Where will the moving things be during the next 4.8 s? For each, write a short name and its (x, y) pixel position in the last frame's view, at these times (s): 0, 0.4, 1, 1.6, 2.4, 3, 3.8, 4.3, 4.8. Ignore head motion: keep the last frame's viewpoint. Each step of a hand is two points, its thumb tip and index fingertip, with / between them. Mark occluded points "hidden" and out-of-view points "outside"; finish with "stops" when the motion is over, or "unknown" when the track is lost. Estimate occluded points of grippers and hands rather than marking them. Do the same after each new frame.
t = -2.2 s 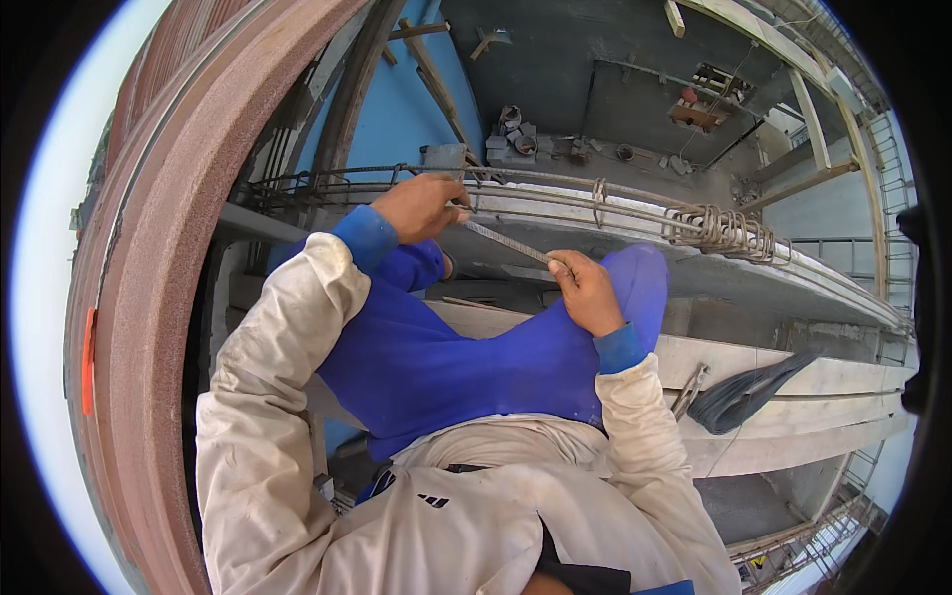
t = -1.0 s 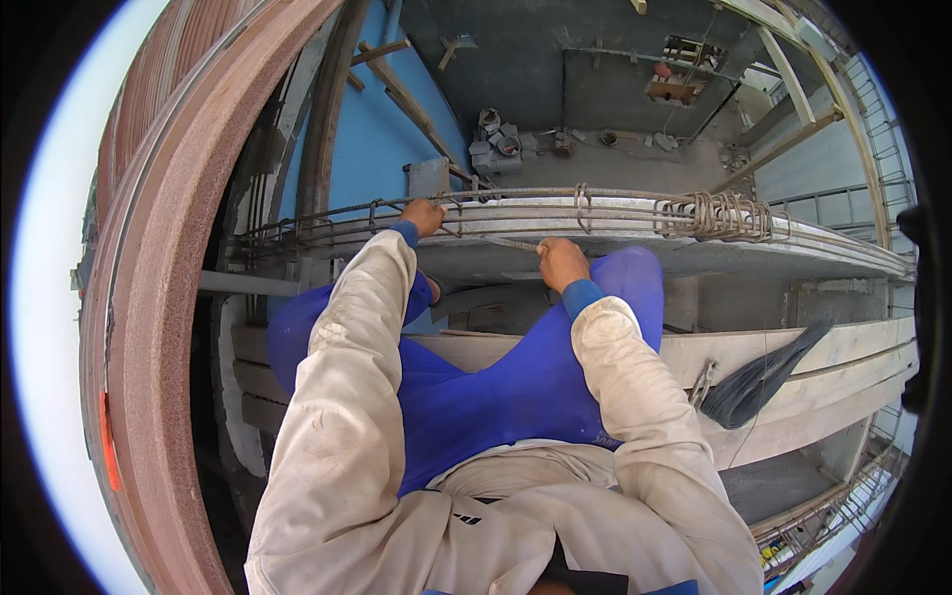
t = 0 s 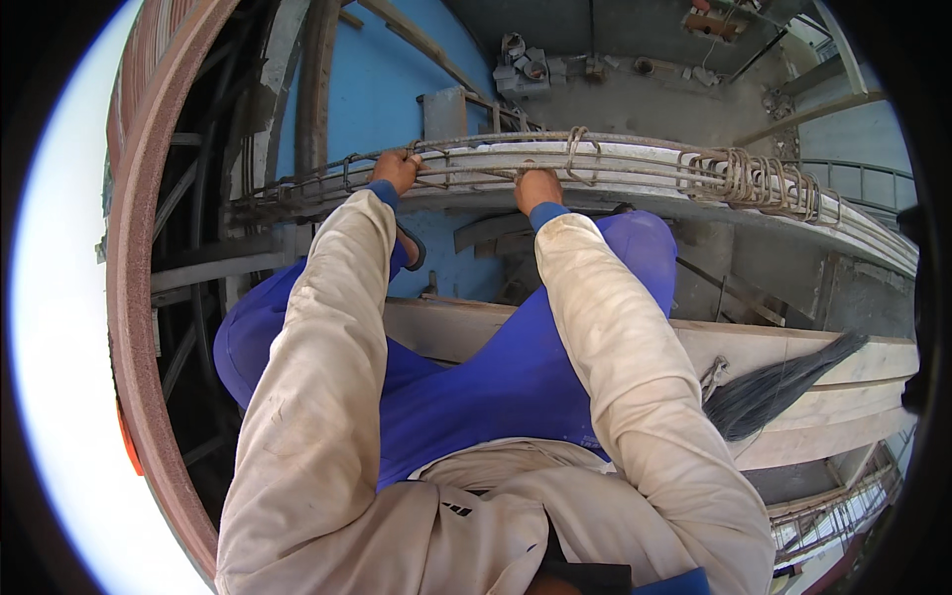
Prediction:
short steel rebar rod: (483, 174) (503, 173) (495, 170) (498, 175) (491, 178) (472, 178) hidden hidden hidden
left hand: (418, 155)/(413, 157) (420, 153)/(421, 157) (422, 147)/(419, 150) (428, 152)/(426, 164) (428, 153)/(431, 172) (424, 150)/(429, 168) (417, 150)/(420, 156) (412, 155)/(404, 150) (309, 163)/(307, 149)
right hand: (523, 184)/(524, 176) (532, 175)/(538, 170) (536, 174)/(538, 166) (542, 174)/(531, 167) (525, 180)/(513, 170) (489, 183)/(487, 172) (586, 170)/(580, 166) (582, 166)/(576, 165) (570, 164)/(565, 160)

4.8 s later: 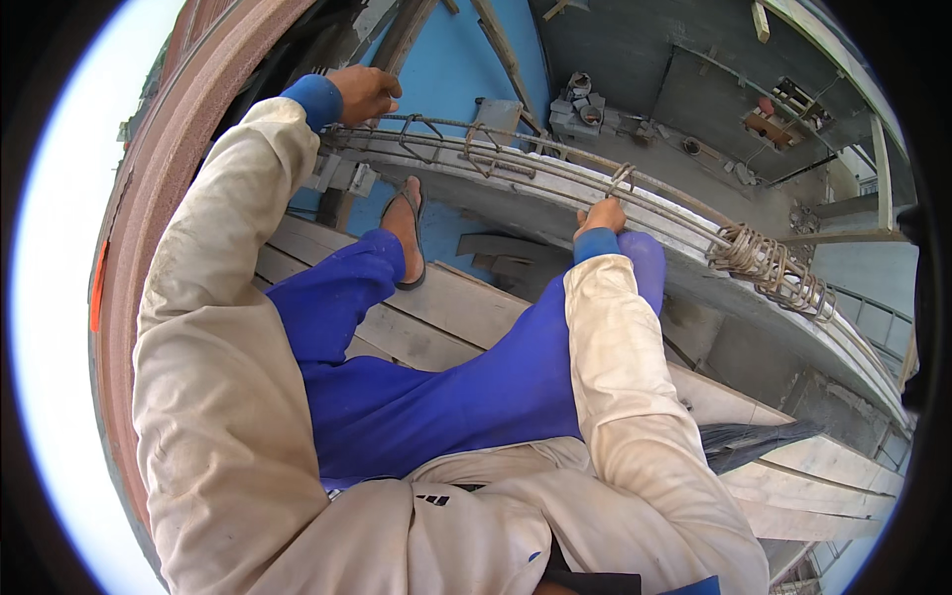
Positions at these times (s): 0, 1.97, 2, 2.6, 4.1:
left hand: (390, 105)/(391, 94) (565, 198)/(581, 145) (564, 198)/(581, 144) (611, 230)/(644, 177) (631, 230)/(669, 171)
right hand: (605, 202)/(602, 197) (638, 424)/(680, 427) (638, 424)/(680, 425) (751, 398)/(759, 399) (749, 456)/(751, 479)

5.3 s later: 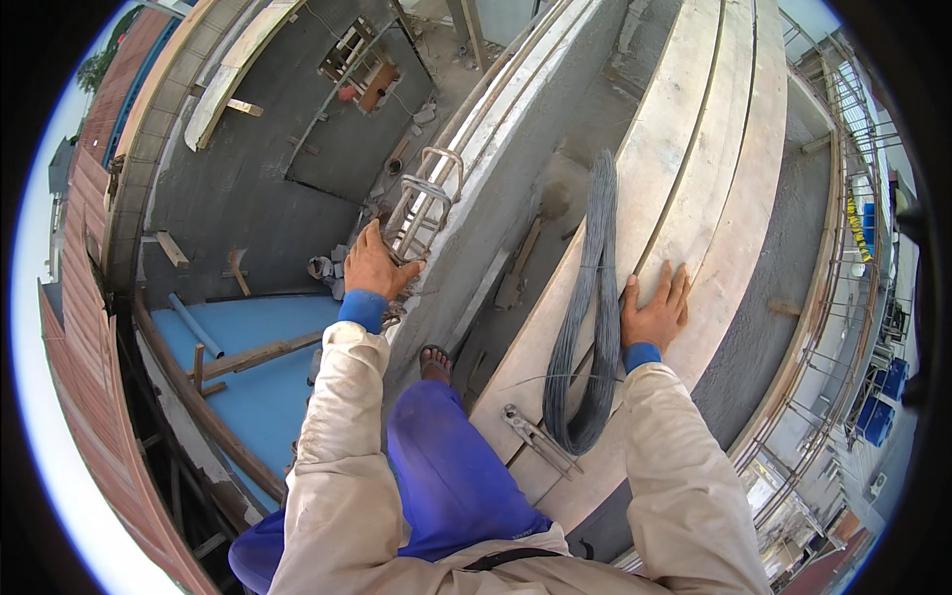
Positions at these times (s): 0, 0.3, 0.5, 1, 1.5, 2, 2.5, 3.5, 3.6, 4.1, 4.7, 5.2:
rusty rectangular rebar stirrup: (442, 170) (442, 163) (451, 150) (454, 144) (454, 142) (448, 153) (479, 104) (470, 126) stops
rusty rectangular rebar stirrup: hidden hidden hidden hidden hidden hidden hidden (362, 314) (358, 327) (323, 408) (330, 398) (333, 398)
left hand: (420, 255)/(369, 213) (465, 185)/(414, 166) (466, 178)/(428, 161) (480, 162)/(430, 151) (476, 160)/(431, 144) (470, 162)/(424, 152) (499, 118)/(455, 99) (385, 331)/(342, 298) (379, 344)/(337, 313) (362, 440)/(341, 430) (356, 403)/(315, 375) (316, 403)/(275, 377)
right hand: (634, 279)/(672, 263) (629, 284)/(669, 267) (625, 289)/(665, 270) (625, 289)/(663, 272) (638, 301)/(651, 281) (650, 299)/(656, 277) (653, 295)/(659, 281) (667, 274)/(680, 257) (672, 272)/(682, 258) (741, 254)/(735, 243) (364, 404)/(366, 394) (542, 431)/(543, 406)

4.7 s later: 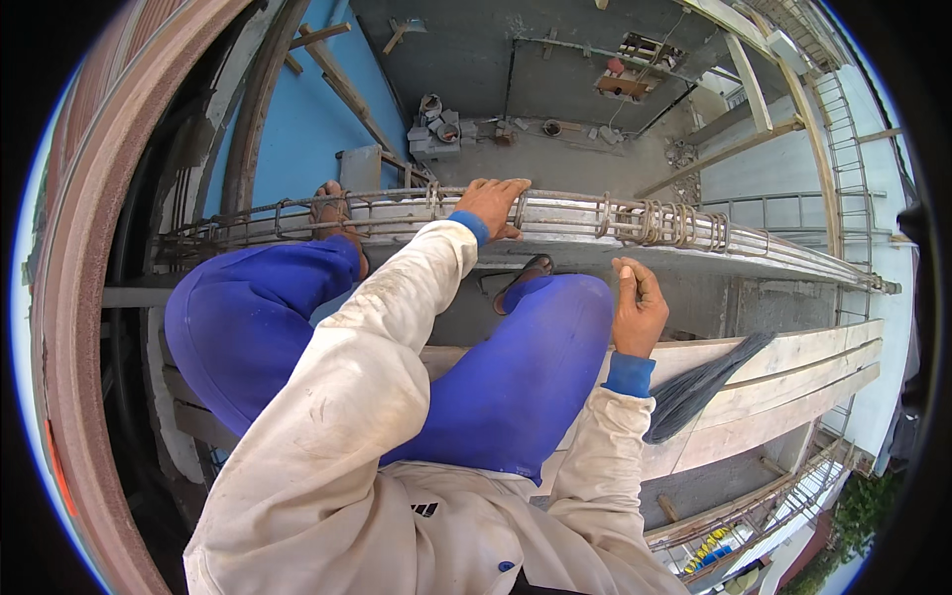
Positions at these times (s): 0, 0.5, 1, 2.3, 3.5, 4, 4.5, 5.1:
steel wire-cutting pincers: (623, 403) (623, 403) (623, 403) (623, 403) (623, 403) (623, 403) (685, 402) (722, 394)
looped bundle of dark tie wire: (699, 384) (699, 384) (699, 384) (699, 384) (699, 384) (699, 384) (718, 363) (713, 367)
left hand: (519, 236)/(527, 181) (508, 195)/(503, 136) (114, 203)/(71, 159) (400, 300)/(371, 272) (147, 170)/(134, 136) (159, 169)/(138, 135) unknown
right hand: (628, 269)/(623, 263) (621, 407)/(640, 394) (582, 414)/(596, 392) (586, 429)/(594, 406) (551, 447)/(591, 446) (545, 446)/(580, 452) (631, 429)/(637, 452) (688, 413)/(698, 413)

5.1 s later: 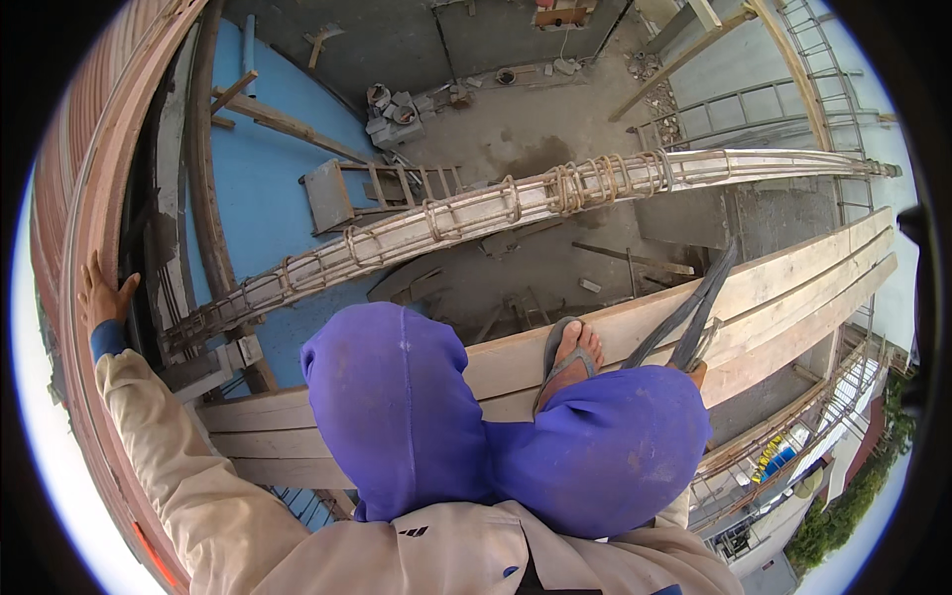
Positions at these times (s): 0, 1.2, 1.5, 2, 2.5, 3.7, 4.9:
steel wire-cutting pincers: (699, 345) (314, 326) (313, 405) hidden hidden hidden hidden
looped bundle of dark tie wire: (690, 312) (300, 408) (284, 402) (282, 421) stops
single thin strand of tie wire: hidden hidden hidden hidden (684, 359) (787, 319) hidden
left hand: (127, 266)/(96, 239) (332, 469)/(305, 461) (310, 433)/(302, 434) (347, 394)/(329, 388) (392, 319)/(396, 294) (457, 227)/(460, 194) (346, 341)/(349, 339)
right hand: (670, 366)/(684, 362) (345, 320)/(359, 303) (333, 411)/(335, 404) (491, 286)/(489, 276) (661, 384)/(709, 373) (782, 368)/(780, 372) (709, 190)/(692, 153)

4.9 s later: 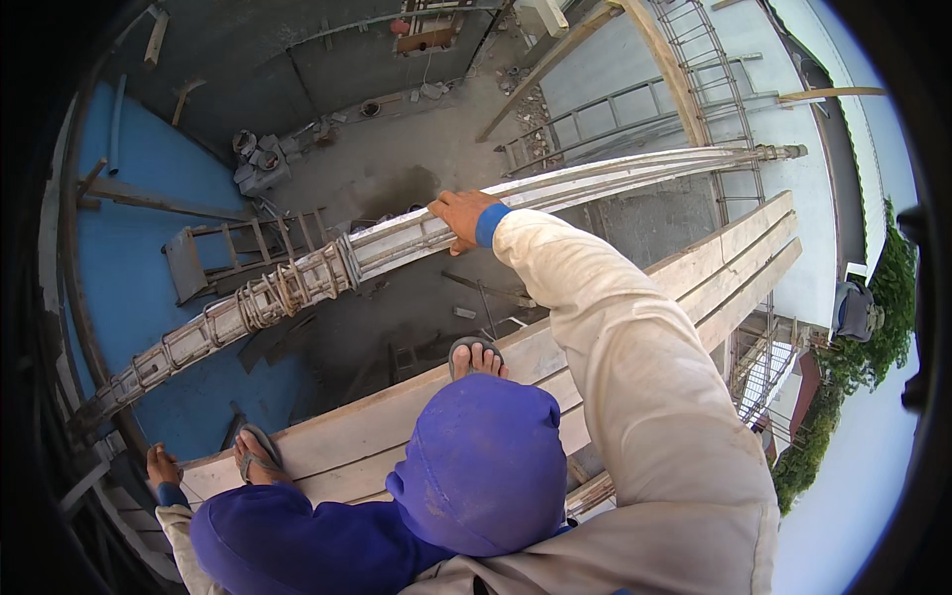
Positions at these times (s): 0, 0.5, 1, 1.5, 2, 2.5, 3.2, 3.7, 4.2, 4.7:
rusty rectangular rebar stirrup: (437, 225) (437, 225) (437, 225) (437, 225) (453, 217) (455, 217) (559, 186) (653, 167) stops
gray steel stirrups: (347, 260) (347, 260) (347, 260) (347, 260) (347, 260) (347, 260) (347, 260) (347, 260) (340, 266) (462, 220)
left hand: (158, 443)/(162, 440) (279, 496)/(280, 492) (311, 345)/(282, 306) (334, 307)/(317, 245) (323, 314)/(302, 254) (421, 331)/(407, 302) (388, 257)/(390, 240) (428, 264)/(414, 238) (370, 300)/(333, 292) (481, 266)/(453, 238)
right hand: (458, 251)/(434, 209) (471, 234)/(449, 195) (496, 231)/(477, 180) (528, 241)/(526, 207) (469, 241)/(451, 205) (474, 241)/(448, 202) (566, 205)/(563, 175) (561, 171)/(563, 136) (359, 293)/(324, 244) (478, 238)/(448, 198)

